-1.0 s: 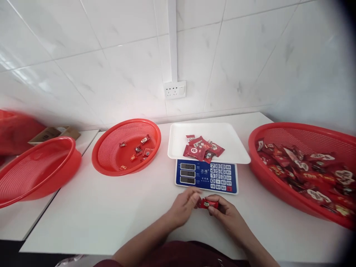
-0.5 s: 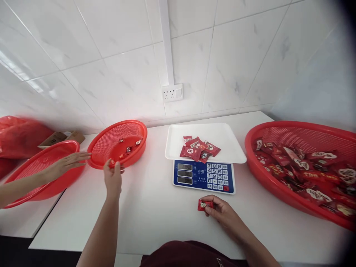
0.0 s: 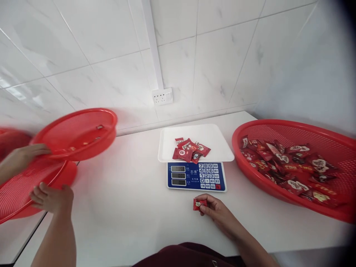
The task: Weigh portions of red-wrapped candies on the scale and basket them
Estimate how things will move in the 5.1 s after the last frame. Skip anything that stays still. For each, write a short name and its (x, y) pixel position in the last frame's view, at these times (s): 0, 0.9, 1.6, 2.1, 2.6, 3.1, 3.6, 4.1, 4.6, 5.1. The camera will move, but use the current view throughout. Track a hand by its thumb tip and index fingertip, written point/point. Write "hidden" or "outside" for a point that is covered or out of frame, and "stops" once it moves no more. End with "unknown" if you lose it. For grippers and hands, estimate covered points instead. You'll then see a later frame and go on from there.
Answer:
red plastic basket: (32, 185) (119, 158) stops
bunch of red-wrapped candies: (181, 150) (181, 150) (180, 143) (139, 141) (130, 167) stops
bunch of red-wrapped candies: (190, 148) (190, 148) (190, 148) (190, 148) (190, 149) (187, 145) (187, 144) (166, 151) (143, 159) (143, 159)
bunch of red-wrapped candies: (200, 153) (200, 153) (200, 153) (200, 153) (200, 153) (200, 153) (200, 153) (200, 153) (207, 152) (142, 160)
left hand: (68, 182)/(46, 177) (162, 160)/(159, 148) (183, 147)/(184, 139) (147, 139)/(142, 131) (194, 151)/(192, 143) (184, 150)/(191, 141) (185, 149)/(189, 143) (155, 145)/(153, 135) (217, 158)/(213, 146) (148, 138)/(145, 136)
right hand: (199, 205)/(196, 201) (199, 206)/(195, 202) (200, 208)/(195, 202) (199, 209)/(194, 203) (199, 207)/(195, 202) (200, 209)/(195, 203) (200, 208)/(195, 203) (199, 211)/(194, 205) (200, 210)/(196, 203) (198, 212)/(194, 206)

